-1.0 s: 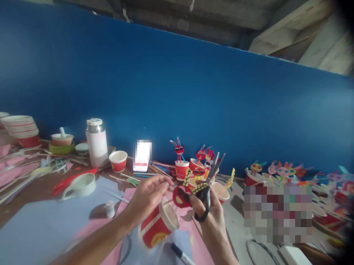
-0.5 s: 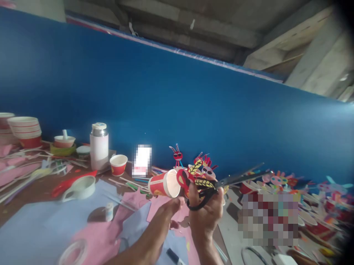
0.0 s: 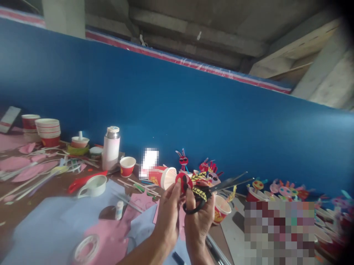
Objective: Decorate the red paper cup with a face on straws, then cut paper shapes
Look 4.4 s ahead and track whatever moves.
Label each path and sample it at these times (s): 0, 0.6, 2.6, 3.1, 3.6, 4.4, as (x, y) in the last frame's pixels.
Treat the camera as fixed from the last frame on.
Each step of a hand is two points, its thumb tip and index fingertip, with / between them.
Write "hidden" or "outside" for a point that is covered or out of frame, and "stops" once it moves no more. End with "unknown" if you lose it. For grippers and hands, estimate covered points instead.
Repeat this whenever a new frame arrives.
red paper cup with a red face and yellow antennae on straws: (165, 178) (172, 166) (146, 152) (147, 154) (150, 156) (150, 157)
black-handled scissors: (212, 191) (215, 181) hidden (186, 200) (185, 200) (183, 197)
left hand: (182, 183)/(186, 180) (186, 191)/(187, 193) (165, 169)/(167, 169) (166, 171)/(167, 170) (169, 175)/(171, 173) (170, 176)/(174, 171)
right hand: (190, 189)/(199, 184) (209, 192)/(206, 179) unknown

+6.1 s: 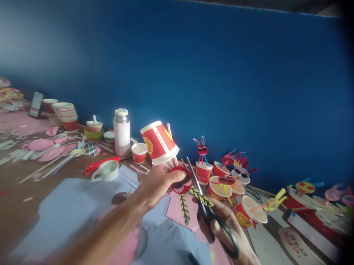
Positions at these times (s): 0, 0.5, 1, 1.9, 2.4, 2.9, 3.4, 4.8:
red paper cup with a red face and yellow antennae on straws: (161, 147) (162, 147) (163, 147) (166, 148) (167, 149) (168, 149) (170, 150) (167, 188)
black-handled scissors: (204, 204) (203, 203) (205, 204) (211, 210) (214, 213) (214, 213) (215, 212) outside
left hand: (185, 174)/(188, 173) (184, 174)/(189, 170) (185, 174)/(188, 172) (186, 179)/(194, 170) (186, 179)/(190, 178) (187, 180)/(195, 176) (188, 180)/(193, 180) (206, 197)/(212, 195)
right hand: (209, 221)/(194, 200) (211, 222)/(195, 202) (212, 224)/(199, 200) (211, 227)/(198, 203) (210, 228)/(200, 205) stops

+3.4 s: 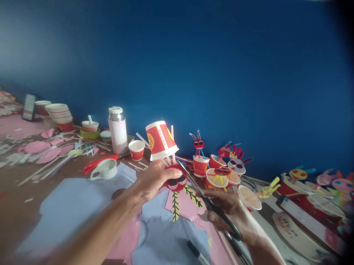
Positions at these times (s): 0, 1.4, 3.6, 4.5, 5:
red paper cup with a red face and yellow antennae on straws: (163, 145) (160, 180) (166, 244) (166, 233) (165, 229)
black-handled scissors: (207, 200) outside stops
left hand: (182, 172)/(187, 172) (198, 186)/(203, 184) (161, 247)/(169, 200) (166, 241)/(164, 193) (161, 247)/(160, 194)

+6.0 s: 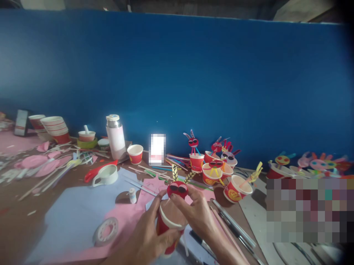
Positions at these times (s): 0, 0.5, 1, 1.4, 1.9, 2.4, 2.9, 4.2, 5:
red paper cup with a red face and yellow antennae on straws: (171, 221) (170, 223) (165, 211) (160, 217) (165, 221) (165, 221) (165, 220) (162, 217) (173, 218)
right hand: (173, 195)/(170, 191) (177, 192)/(172, 190) (182, 232)/(177, 197) (182, 236)/(173, 217) (176, 241)/(166, 234) (175, 234)/(166, 226) (172, 241)/(168, 247) (176, 232)/(171, 234) (181, 190)/(180, 194)

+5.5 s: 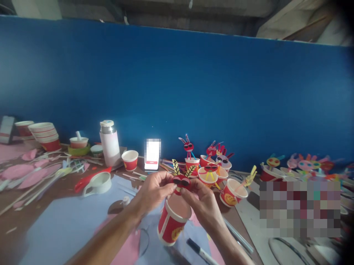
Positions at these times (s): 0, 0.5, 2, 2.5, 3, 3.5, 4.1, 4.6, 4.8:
red paper cup with a red face and yellow antennae on straws: (174, 216) (177, 223) (180, 232) (176, 229) (173, 218) (175, 217) (166, 199) (163, 197) (163, 198)
left hand: (178, 184)/(177, 187) (179, 185)/(178, 184) (179, 185)/(178, 190) (176, 184)/(177, 186) (173, 177)/(172, 181) (183, 187)/(186, 181) (168, 170)/(170, 175) (166, 171)/(165, 179) (166, 171)/(168, 176)
right hand: (181, 188)/(181, 187) (183, 186)/(183, 188) (180, 189)/(180, 194) (184, 186)/(181, 185) (176, 192)/(177, 197) (180, 188)/(180, 194) (174, 200)/(176, 179) (175, 198)/(176, 200) (173, 203)/(176, 210)

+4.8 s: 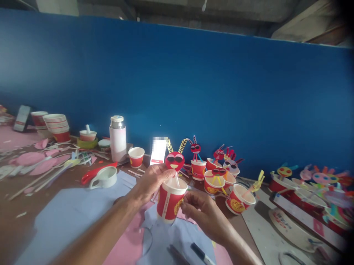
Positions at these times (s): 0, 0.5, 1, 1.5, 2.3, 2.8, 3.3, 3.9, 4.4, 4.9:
red paper cup with a red face and yellow antennae on straws: (171, 197) (175, 193) (176, 194) (187, 208) (198, 205) (193, 207) (194, 205) (196, 204) (204, 206) (198, 201)
left hand: (176, 170)/(177, 175) (180, 179)/(181, 164) (183, 182)/(183, 163) (198, 206)/(189, 168) (208, 219)/(192, 171) (205, 208)/(186, 167) (206, 208)/(188, 167) (210, 213)/(190, 167) (208, 225)/(191, 173) (201, 219)/(187, 172)
right hand: (182, 203)/(184, 211) (187, 196)/(189, 206) (193, 192)/(191, 197) (197, 190)/(192, 185) (198, 185)/(195, 180) (195, 187)/(191, 182) (194, 187)/(191, 181) (200, 185)/(196, 178) (209, 190)/(204, 182) (203, 188)/(199, 184)

